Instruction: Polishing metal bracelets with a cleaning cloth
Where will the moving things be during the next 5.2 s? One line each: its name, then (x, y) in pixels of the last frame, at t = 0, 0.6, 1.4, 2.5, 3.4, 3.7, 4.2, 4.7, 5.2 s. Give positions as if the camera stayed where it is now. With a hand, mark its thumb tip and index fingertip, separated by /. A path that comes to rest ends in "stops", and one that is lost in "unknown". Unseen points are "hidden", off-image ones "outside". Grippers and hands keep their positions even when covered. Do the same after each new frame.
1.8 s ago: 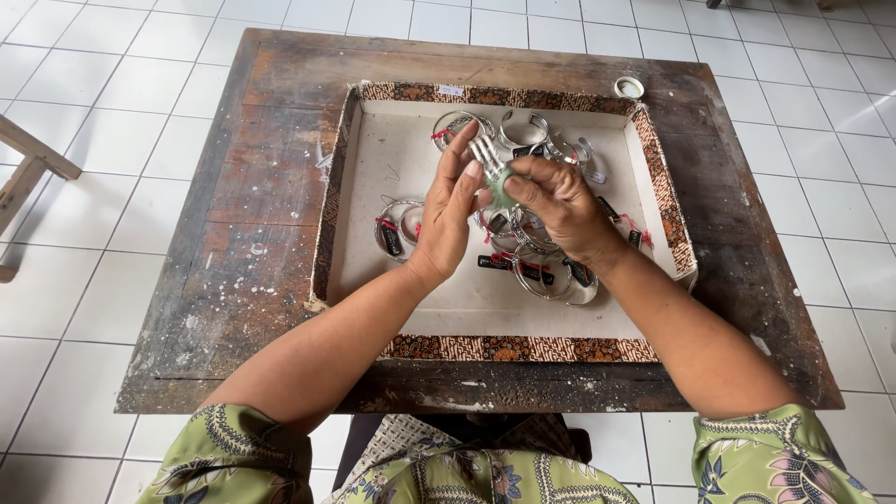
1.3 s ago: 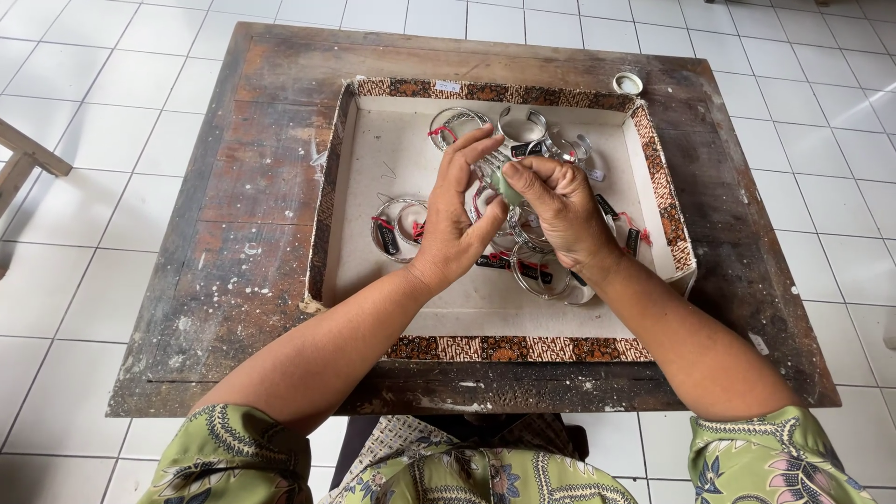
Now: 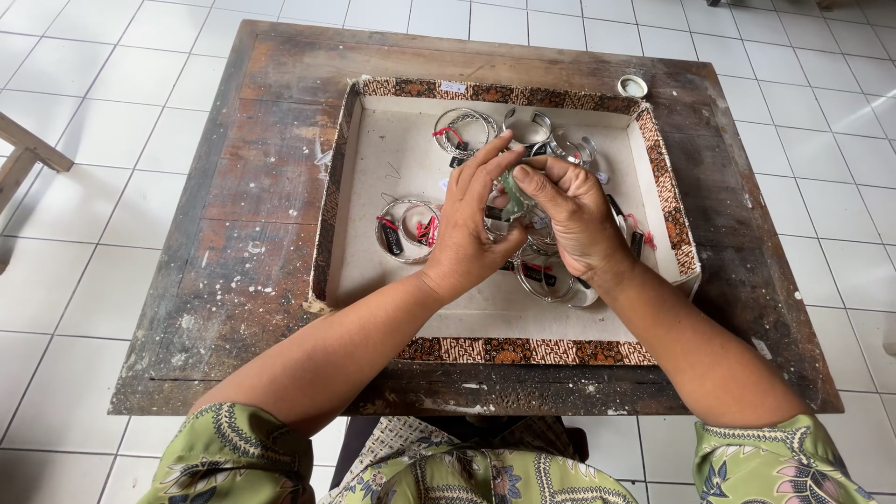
silver multi-band bracelet: (504, 189) (519, 197) (520, 184) (525, 193) (531, 194) (527, 191) (533, 193) (520, 189) (522, 188)
green polishing cloth: (515, 193) (524, 199) (526, 195) (537, 201) (538, 205) (532, 205) (540, 204) (518, 208) (520, 213)
left hand: (515, 223)/(522, 149) (530, 224)/(534, 148) (540, 215)/(516, 138) (543, 229)/(525, 146) (536, 233)/(527, 154) (528, 228)/(522, 148) (523, 227)/(546, 163) (531, 221)/(516, 139) (524, 229)/(516, 141)
right hand: (517, 167)/(508, 166) (535, 199)/(524, 199) (550, 193)/(534, 196) (547, 190)/(538, 196) (538, 207)/(541, 211) (541, 205)/(534, 195) (545, 190)/(539, 195) (522, 207)/(520, 201) (525, 210)/(522, 211)

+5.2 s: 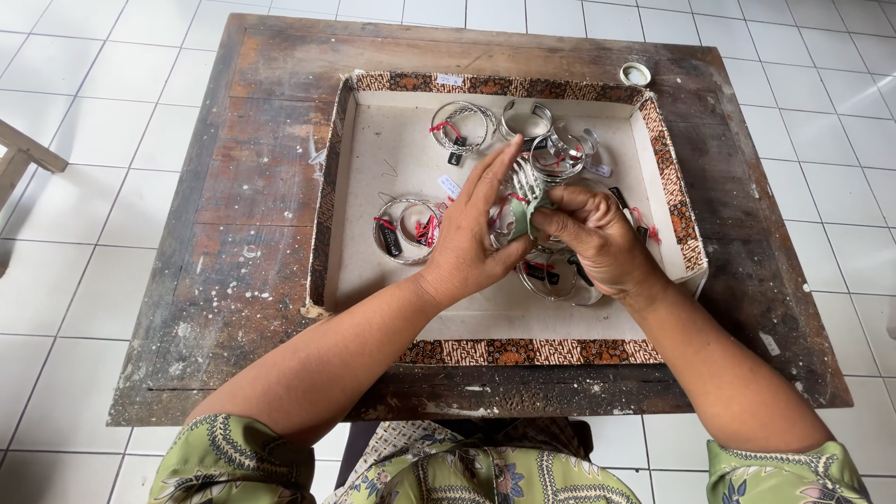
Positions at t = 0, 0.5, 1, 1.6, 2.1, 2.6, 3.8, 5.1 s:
green polishing cloth: (522, 214) (522, 207) (517, 220) (526, 204) (536, 206) (537, 204) (545, 184) (526, 217)
left hand: (526, 231)/(517, 142) (547, 224)/(518, 136) (508, 195)/(516, 157) (534, 225)/(544, 160) (533, 240)/(533, 154) (503, 191)/(505, 146) (523, 200)/(498, 135) (517, 203)/(516, 142)
right hand: (527, 212)/(524, 212) (529, 198)/(523, 201) (513, 220)/(518, 213) (531, 204)/(517, 203) (533, 213)/(534, 216) (540, 207)/(532, 203) (560, 181)/(536, 176) (512, 232)/(498, 224)

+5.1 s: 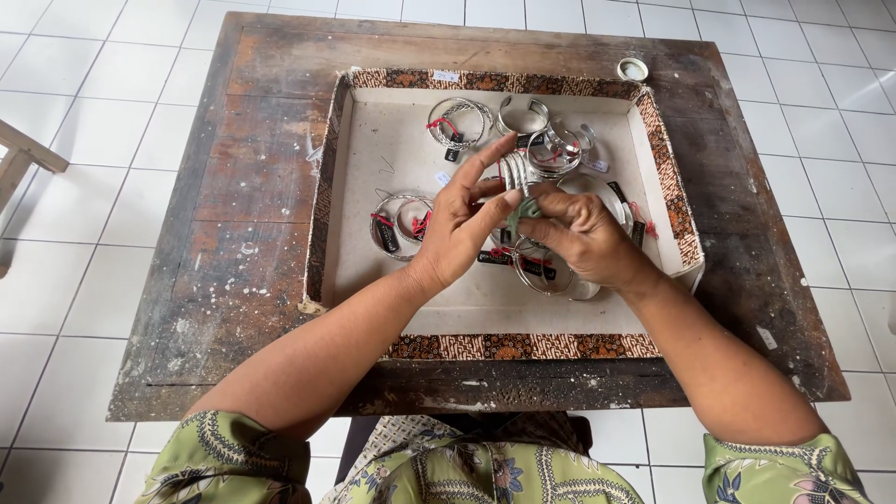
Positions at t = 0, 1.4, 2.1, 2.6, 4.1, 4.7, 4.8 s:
silver multi-band bracelet: (517, 182) (525, 204) (520, 182) (517, 180) (502, 187) (520, 180) (520, 184)
green polishing cloth: (522, 211) (548, 196) (542, 188) (524, 198) (515, 228) (514, 208) (514, 213)
left hand: (513, 197)/(512, 137) (536, 234)/(542, 162) (534, 215)/(506, 129) (527, 217)/(503, 137) (486, 183)/(489, 149) (537, 215)/(516, 141) (532, 220)/(516, 139)
right hand: (508, 226)/(494, 218) (553, 201)/(535, 203) (557, 180)/(550, 169) (519, 203)/(519, 189) (509, 217)/(510, 211) (537, 187)/(515, 190) (518, 195)/(504, 196)

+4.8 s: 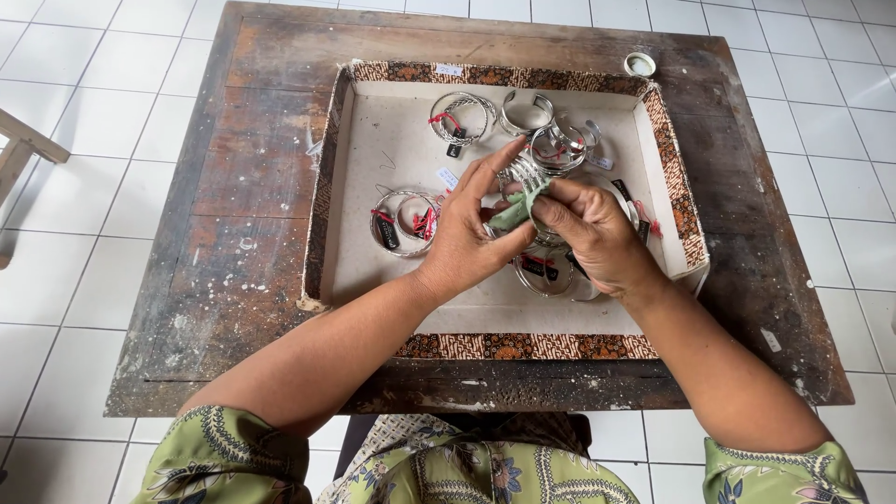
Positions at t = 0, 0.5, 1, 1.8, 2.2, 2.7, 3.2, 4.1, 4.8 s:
green polishing cloth: (515, 211) (520, 212) (518, 213) (543, 206) (531, 211) (534, 207) (527, 213) (515, 203) (519, 216)
right hand: (519, 193)/(505, 194) (514, 207)/(510, 218) (517, 195)/(502, 198) (545, 195)/(537, 195) (530, 209)/(529, 209) (529, 195)/(523, 202) (530, 193)/(524, 204) (530, 189)/(509, 197) (523, 202)/(518, 213)

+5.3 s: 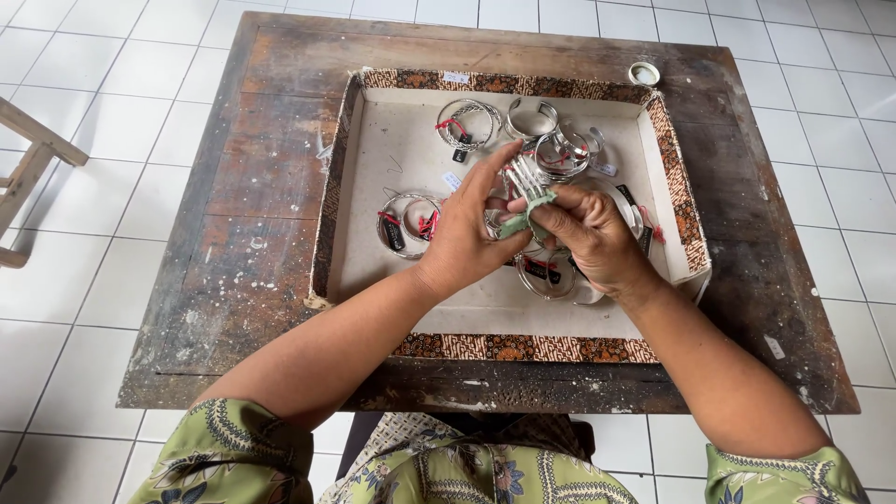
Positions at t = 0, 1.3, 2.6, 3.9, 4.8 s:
green polishing cloth: (522, 218) (535, 216) (554, 187) (543, 206) (527, 212)
left hand: (527, 228)/(516, 142) (531, 228)/(549, 161) (530, 203)/(515, 150) (543, 240)/(537, 156) (532, 228)/(517, 139)
right hand: (525, 205)/(523, 219) (538, 198)/(532, 215) (571, 172)/(549, 188) (541, 181)/(528, 212) (528, 196)/(515, 210)

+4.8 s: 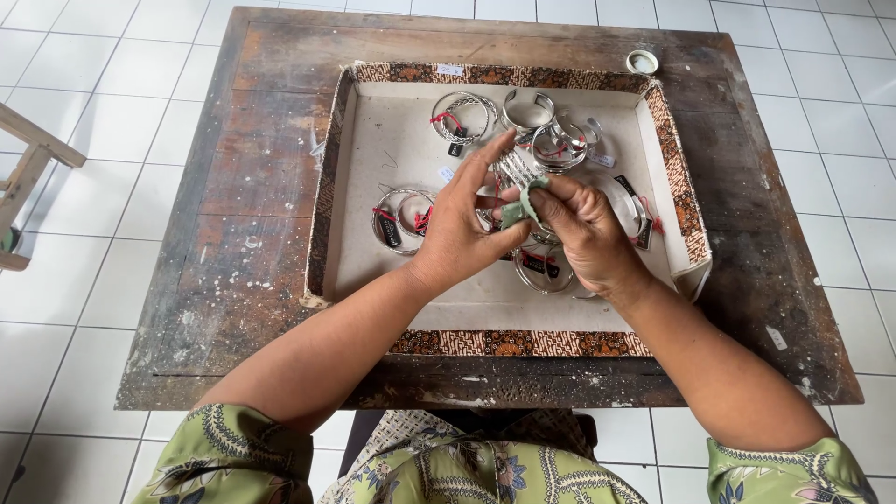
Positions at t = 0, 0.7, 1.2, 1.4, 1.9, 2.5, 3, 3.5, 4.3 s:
silver multi-band bracelet: (519, 176) (510, 178) (515, 180) (519, 178) (539, 197) (537, 193) (529, 219) (543, 207) (540, 207)
green polishing cloth: (522, 206) (516, 207) (526, 203) (538, 200) (567, 177) (564, 165) (533, 215) (553, 182) (549, 200)
left hand: (528, 222)/(510, 131) (521, 216)/(496, 140) (528, 220)/(508, 125) (531, 224)/(509, 130) (509, 194)/(526, 190) (501, 196)/(517, 201) (526, 223)/(530, 239) (524, 222)/(530, 232) (524, 213)/(536, 238)
right hand: (522, 189)/(509, 204) (510, 189)/(507, 207) (530, 186)/(520, 203) (531, 182)/(523, 203) (569, 152)/(555, 165) (573, 168)/(551, 141) (538, 200)/(519, 179) (563, 183)/(543, 156) (545, 189)/(533, 158)

